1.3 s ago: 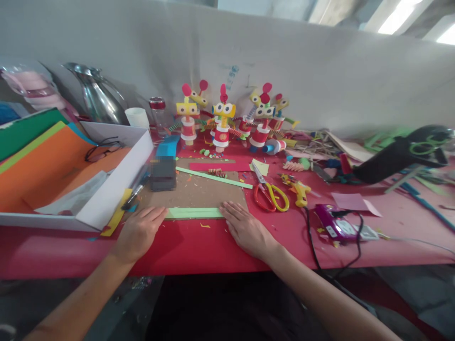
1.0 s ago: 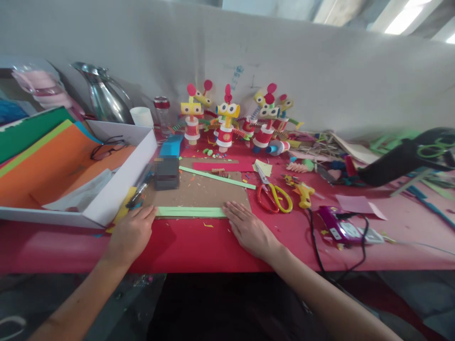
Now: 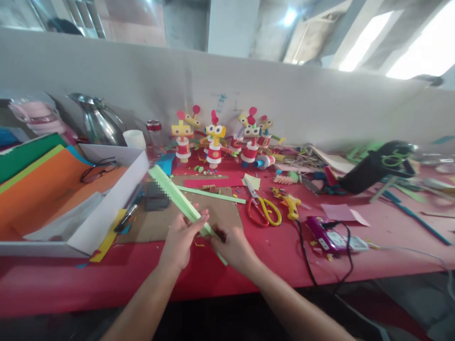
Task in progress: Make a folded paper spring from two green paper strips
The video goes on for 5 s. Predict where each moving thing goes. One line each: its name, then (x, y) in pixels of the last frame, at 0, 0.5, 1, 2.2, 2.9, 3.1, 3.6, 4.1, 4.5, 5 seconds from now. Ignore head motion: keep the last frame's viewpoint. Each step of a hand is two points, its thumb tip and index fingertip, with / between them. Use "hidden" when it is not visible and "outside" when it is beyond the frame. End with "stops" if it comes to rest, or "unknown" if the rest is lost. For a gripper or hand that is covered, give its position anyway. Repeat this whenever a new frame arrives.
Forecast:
light green paper strip: (188, 209) (203, 220) (202, 204) (188, 214) (198, 195) (203, 188) (192, 188) (189, 180) (182, 178) (178, 179)
left hand: (206, 216)/(200, 208) (218, 216)/(217, 215) (215, 202)/(213, 203) (215, 208)/(227, 201) (199, 198)/(208, 193) (179, 190)/(189, 186) (221, 198)/(218, 195) (216, 192)/(209, 193) (214, 192)/(206, 195) (214, 191)/(205, 191)
right hand: (207, 238)/(210, 242) (217, 201)/(215, 207) (225, 197)/(223, 204) (230, 199)/(226, 200) (237, 191)/(235, 196) (249, 186)/(248, 190) (238, 190)/(234, 191) (224, 199)/(219, 196) (221, 201)/(216, 200) (221, 200)/(218, 203)

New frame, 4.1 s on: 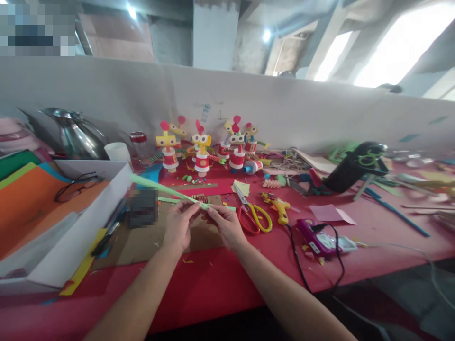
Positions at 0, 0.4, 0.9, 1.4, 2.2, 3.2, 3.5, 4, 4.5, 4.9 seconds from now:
light green paper strip: (173, 192) (165, 190) (161, 193) (172, 186) (171, 205) (173, 238) (173, 239) (174, 240) (170, 240) (169, 240)
left hand: (201, 203)/(194, 204) (200, 203)/(192, 207) (199, 202)/(191, 202) (196, 202)/(190, 202) (144, 191)/(136, 193) (119, 249)/(121, 244) (129, 251)/(135, 244) (155, 248)/(179, 243) (178, 240)/(197, 232) (191, 232)/(205, 227)
right hand: (210, 210)/(205, 207) (207, 212)/(203, 212) (207, 212)/(204, 215) (205, 215)/(201, 218) (209, 223)/(211, 227) (214, 227)/(218, 232) (216, 226)/(221, 231) (216, 224)/(217, 217) (214, 238)/(209, 225) (213, 240)/(215, 220)

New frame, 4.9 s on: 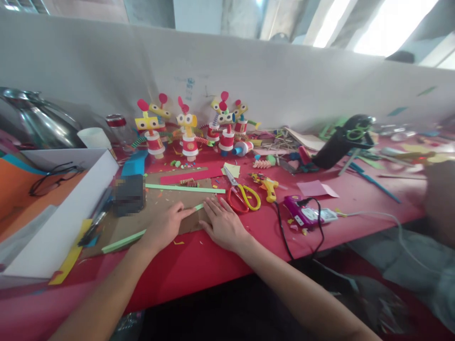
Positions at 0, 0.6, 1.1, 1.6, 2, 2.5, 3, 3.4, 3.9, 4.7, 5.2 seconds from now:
light green paper strip: (158, 225) (161, 225) (161, 224) (161, 224) (161, 223) (160, 224) (160, 226) (159, 225) (178, 204) (161, 192) (165, 158)
yellow hot glue gun: (268, 186) (267, 183) (264, 179) (230, 209) (215, 211) (218, 209) (241, 196) (265, 185) stops
left hand: (180, 216)/(195, 210) (184, 214)/(193, 208) (186, 213)/(190, 211) (185, 213)/(189, 214) (185, 213)/(189, 214) (184, 213)/(189, 214) (185, 215)/(191, 211) (187, 215)/(185, 223) (194, 190)/(197, 196) (183, 199)/(192, 199) (168, 183)/(167, 180)
right hand: (202, 222)/(204, 203) (268, 187)/(270, 183) (262, 189)/(265, 190) (229, 220)/(229, 219) (215, 224)/(217, 223) (220, 220)/(221, 214) (241, 206)/(243, 199) (267, 191)/(267, 185) (200, 187)/(203, 196) (200, 197)/(196, 193) (205, 191)/(203, 194)

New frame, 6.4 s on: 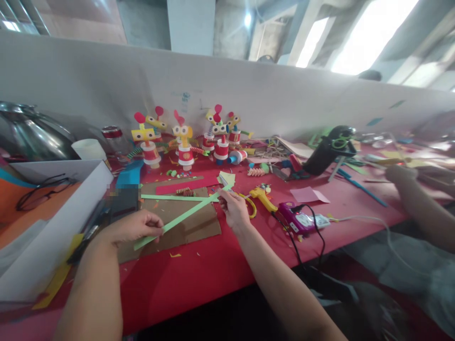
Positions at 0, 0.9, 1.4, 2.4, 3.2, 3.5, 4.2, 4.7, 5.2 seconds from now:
light green paper strip: (186, 215) (183, 218) (181, 213) (175, 211) (177, 225) (177, 225) (177, 228) stops
yellow hot glue gun: (260, 195) (260, 195) (260, 195) (260, 195) (263, 187) (219, 214) (212, 210) (225, 199) (210, 211)
left hand: (167, 233)/(161, 240) (189, 217)/(190, 203) (186, 213)/(188, 217) (183, 211)/(185, 217) (182, 221)/(182, 220) (184, 222)/(183, 221) (187, 220)/(184, 225) (185, 220)/(186, 222) (182, 219)/(186, 220)
right hand: (219, 189)/(220, 195) (212, 192)/(216, 200) (211, 192)/(213, 190) (230, 183)/(225, 188) (260, 195)/(265, 191) (216, 223)/(217, 226) (211, 218)/(216, 219) (223, 204)/(228, 206) (209, 218)/(214, 218)

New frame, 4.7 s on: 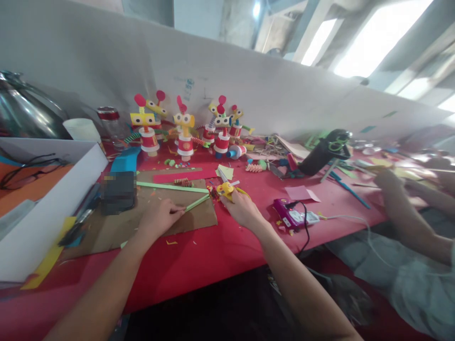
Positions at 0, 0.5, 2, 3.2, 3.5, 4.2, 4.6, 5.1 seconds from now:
light green paper strip: (173, 218) (171, 218) (184, 200) (186, 196) (184, 196) (197, 181) (197, 184) (202, 181)
yellow hot glue gun: (225, 190) (210, 201) (257, 190) stops
left hand: (183, 209)/(183, 211) (180, 208)/(183, 210) (180, 205)/(182, 203) (174, 203)/(178, 200) (172, 202)/(175, 198) (206, 203)/(203, 199) (200, 188)/(196, 185) (169, 173)/(163, 179)
right hand: (222, 196)/(226, 199) (208, 208)/(213, 209) (190, 195)/(190, 202) (196, 192)/(196, 193) (218, 179)/(217, 181) (212, 181)/(211, 181) (204, 189)/(205, 184) (211, 184)/(211, 183)

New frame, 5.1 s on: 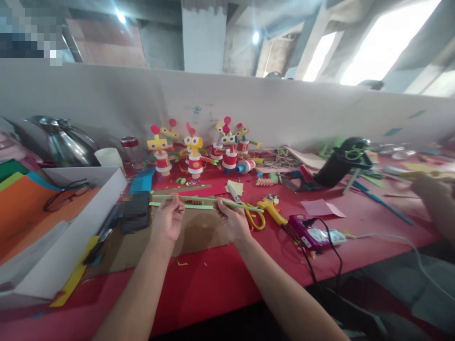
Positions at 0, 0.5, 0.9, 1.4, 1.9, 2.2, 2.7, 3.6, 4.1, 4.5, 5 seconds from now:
light green paper strip: (210, 200) (194, 199) (178, 200) (192, 232) (197, 232) (201, 228) (201, 228) (200, 228) (177, 203) (179, 203) (200, 213)
light green paper strip: (191, 207) (191, 207) (191, 207) (191, 207) (191, 207) (191, 207) (191, 207) (191, 207) (191, 207) (187, 206) (174, 203)
left hand: (179, 194)/(174, 199) (183, 197)/(179, 196) (168, 192)/(164, 194) (203, 209)/(200, 209) (209, 215)/(211, 215) (207, 219)/(211, 212) (206, 217)/(209, 211) (207, 221)/(208, 212) (180, 196)/(172, 195) (182, 196)/(175, 196) (204, 211)/(202, 208)
right hand: (219, 202)/(219, 201) (220, 202)/(223, 202) (214, 204)/(215, 204) (209, 205)/(205, 213) (212, 205)/(214, 212) (213, 204)/(212, 209) (208, 209)/(207, 212) (209, 209)/(206, 210) (221, 214)/(215, 209) (218, 215)/(212, 213) (209, 212)/(209, 217)

